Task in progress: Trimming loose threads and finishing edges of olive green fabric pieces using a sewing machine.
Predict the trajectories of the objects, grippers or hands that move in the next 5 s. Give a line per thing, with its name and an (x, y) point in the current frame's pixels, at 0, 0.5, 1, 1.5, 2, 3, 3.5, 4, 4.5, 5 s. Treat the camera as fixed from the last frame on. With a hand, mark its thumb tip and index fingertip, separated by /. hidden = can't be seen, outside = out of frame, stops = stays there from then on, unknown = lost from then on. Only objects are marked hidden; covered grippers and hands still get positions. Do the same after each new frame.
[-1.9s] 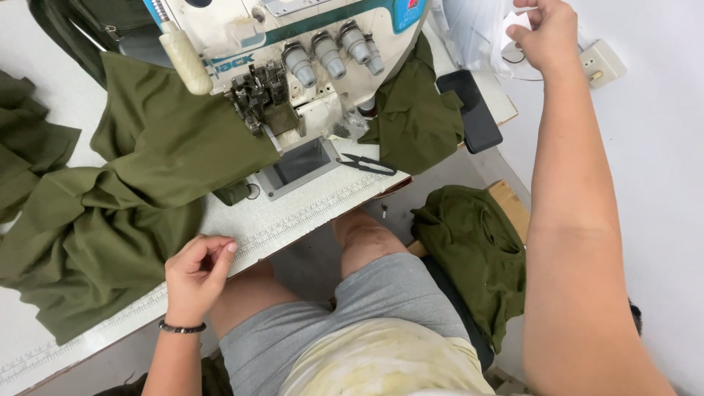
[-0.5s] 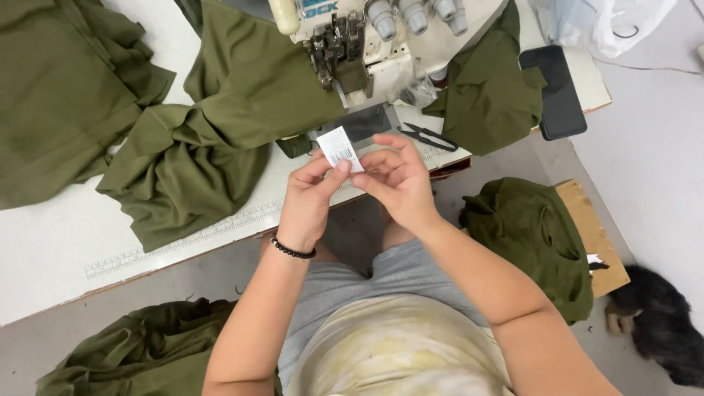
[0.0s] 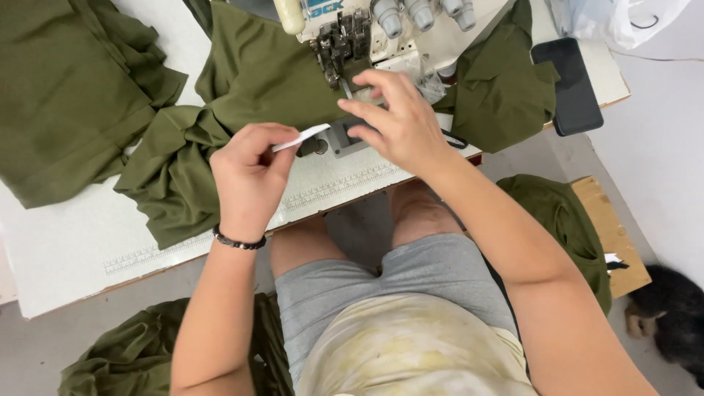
olive green shirt body: (225, 116) (233, 121) (237, 113) (239, 115) (238, 117) (225, 122) (210, 130) (187, 155) (228, 153) (246, 142)
left hand: (294, 141)/(297, 140) (329, 123)/(321, 122) (319, 141)/(314, 122) (332, 139)/(312, 123) (337, 140)/(320, 123) (326, 111)/(328, 96) (315, 87)/(310, 68) (285, 68)/(288, 49) (375, 129)/(371, 126) (287, 190)/(279, 167)
right hand: (348, 126)/(345, 102) (339, 108)/(338, 110) (343, 109)/(338, 116) (344, 109)/(341, 117) (345, 112)/(342, 117) (346, 114)/(340, 111) (344, 94)/(369, 81) (353, 143)/(365, 133) (363, 146)/(372, 119) (346, 175)/(356, 145)

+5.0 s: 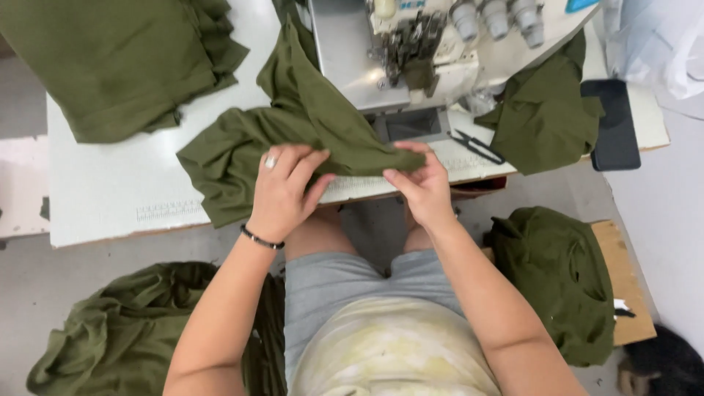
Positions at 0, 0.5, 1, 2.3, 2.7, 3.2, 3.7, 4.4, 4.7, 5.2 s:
olive green shirt body: (297, 126) (272, 146) (305, 167) (216, 203) (316, 159) (328, 222) (340, 174) (342, 163) (315, 146) (315, 146)
olive green sleeve piece: (547, 116) (547, 116) (547, 116) (547, 116) (547, 116) (547, 116) (547, 116) (547, 116) (544, 121) (420, 213)
left hand: (330, 177)/(328, 153) (186, 129)/(195, 121) (295, 133)/(317, 171) (310, 8)/outside outside outside (366, 56)/(354, 5) (293, 35)/(292, 18) (279, 146)/(270, 134) (401, 240)/(410, 157)
right hand: (385, 174)/(402, 148) (407, 140)/(417, 125) (315, 215)/(321, 190) (417, 186)/(408, 152) (398, 245)/(403, 252) (330, 168)/(322, 161) (394, 140)/(412, 115) (484, 155)/(487, 154) (507, 160)/(513, 162) (437, 160)/(423, 157)

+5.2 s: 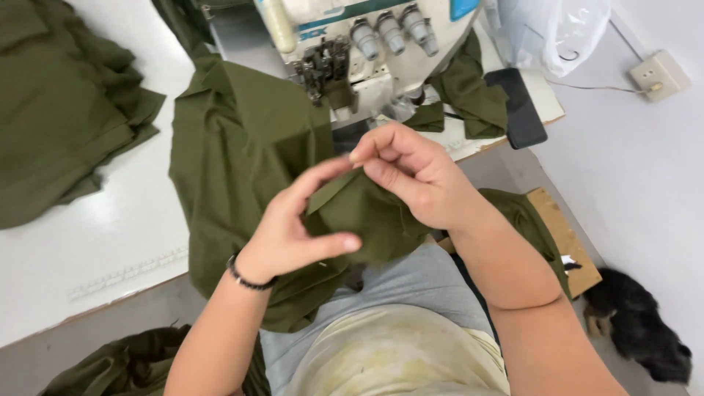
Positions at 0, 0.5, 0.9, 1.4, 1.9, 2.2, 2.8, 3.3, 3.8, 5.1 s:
olive green shirt body: (248, 165) (248, 165) (248, 165) (248, 165) (248, 165) (248, 165) (248, 165) (248, 165) (248, 165) (275, 200)
olive green sleeve piece: (368, 215) (299, 194) (308, 223) (272, 205) (283, 163) (286, 168) (316, 212) (315, 207) (306, 284) (342, 256)
left hand: (357, 244)/(347, 164) (248, 185)/(257, 185) (291, 202)/(304, 206) (202, 122)/(190, 114) (277, 78)/(273, 85) (300, 100)/(281, 100) (346, 254)/(353, 243) (354, 239)/(357, 237) (274, 301)/(279, 293) (351, 237)/(344, 233)
right hand: (370, 162)/(357, 162) (333, 160)/(345, 126) (313, 230)/(305, 148) (344, 198)/(338, 180) (327, 177)/(335, 162) (326, 207)/(332, 185) (337, 172)/(341, 156) (340, 170)/(347, 154) (347, 291)/(343, 280) (365, 261)/(355, 256)

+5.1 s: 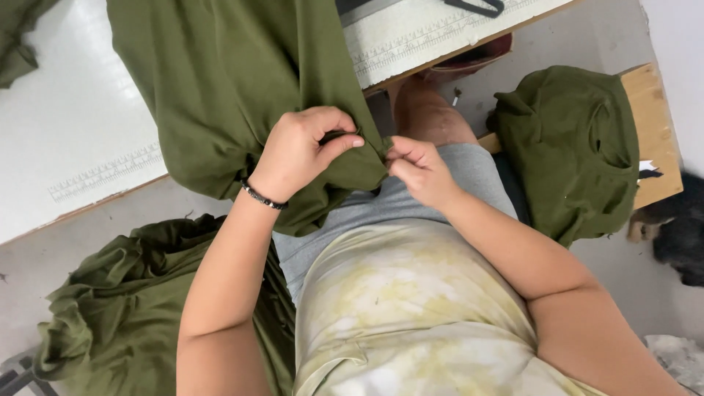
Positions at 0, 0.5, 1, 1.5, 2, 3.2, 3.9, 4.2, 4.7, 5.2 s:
olive green shirt body: (242, 88) (241, 96) (244, 102) (238, 85) (250, 103) (240, 87) (236, 73) (240, 79) (277, 182) (277, 182)
olive green sleeve piece: (350, 165) (348, 160) (347, 166) (341, 157) (321, 151) (346, 157) (341, 163) (329, 157) (265, 150) (227, 56)
left hand: (363, 140)/(353, 134) (351, 122)/(352, 124) (356, 131)/(356, 121) (320, 131)/(309, 140) (366, 180)/(369, 174) (351, 122)/(339, 129) (373, 206)/(356, 176) (350, 182)/(358, 166) (188, 113)/(206, 70) (87, 54)/outside
right hand: (383, 168)/(369, 162) (371, 165)/(364, 154) (372, 171)/(366, 158) (371, 171)/(368, 164) (371, 175)/(363, 152) (370, 162)/(363, 140) (368, 179)/(356, 154) (368, 174)/(360, 146) (290, 209)/(271, 135) outside

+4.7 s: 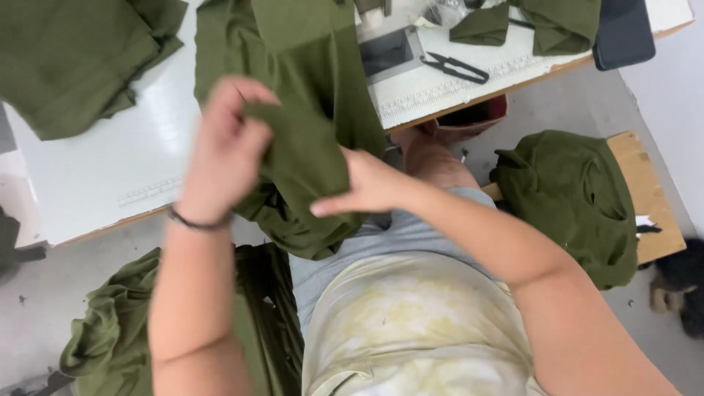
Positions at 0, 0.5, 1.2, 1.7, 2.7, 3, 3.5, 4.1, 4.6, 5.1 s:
olive green shirt body: (303, 72) (303, 72) (303, 72) (303, 72) (320, 151) (310, 121) (290, 159) (188, 90) (172, 77) (170, 67)
olive green sleeve piece: (303, 160) (289, 91) (320, 87) (313, 76) (320, 61) (307, 28) (299, 41) stops
left hand: (254, 128)/(272, 99) (214, 77)/(234, 33) (315, 10)/(296, 11) (320, 11)/outside outside (226, 79)/(201, 72) (175, 214)/(194, 206) (285, 87)/(284, 83) (216, 77)/(219, 68) (285, 82)/(267, 123)
right hand: (315, 211)/(306, 155) (364, 56)/(318, 50) (334, 131)/(337, 91) (335, 87)/(357, 90) (349, 49)/(364, 78) (344, 68)/(343, 52) (383, 196)/(355, 176) (339, 180)/(324, 145) (342, 155)/(334, 122) (371, 134)/(367, 142)

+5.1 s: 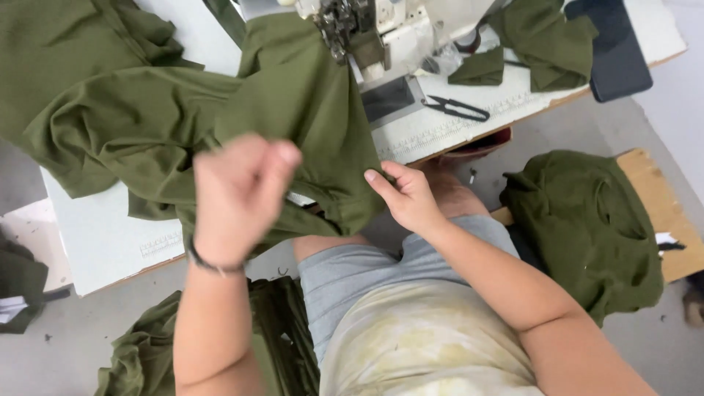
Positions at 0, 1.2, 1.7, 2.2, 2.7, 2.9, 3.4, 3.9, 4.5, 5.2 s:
olive green shirt body: (187, 132) (230, 130) (229, 133) (221, 135) (223, 141) (228, 140) (236, 126) (233, 128) (230, 128) (219, 118)
olive green sleeve piece: (303, 99) (312, 94) (296, 82) (304, 96) (310, 107) (308, 106) (314, 92) (308, 81) (305, 79) (291, 62)
left hand: (293, 148)/(278, 184) (348, 169)/(355, 162) (359, 120)/(352, 94) (353, 172)/(343, 163) (353, 224)/(355, 221) (346, 215)/(345, 205) (366, 172)/(366, 166) (361, 151)/(367, 140) (364, 145)/(372, 137) (355, 133)/(367, 114)
right hand: (377, 176)/(373, 183) (364, 133)/(354, 130) (341, 145)/(338, 148) (351, 134)/(347, 130) (370, 147)/(367, 142) (369, 132)/(364, 126) (361, 109)/(357, 107) (367, 128)/(363, 114) (374, 146)/(377, 113) (371, 136)/(384, 123)

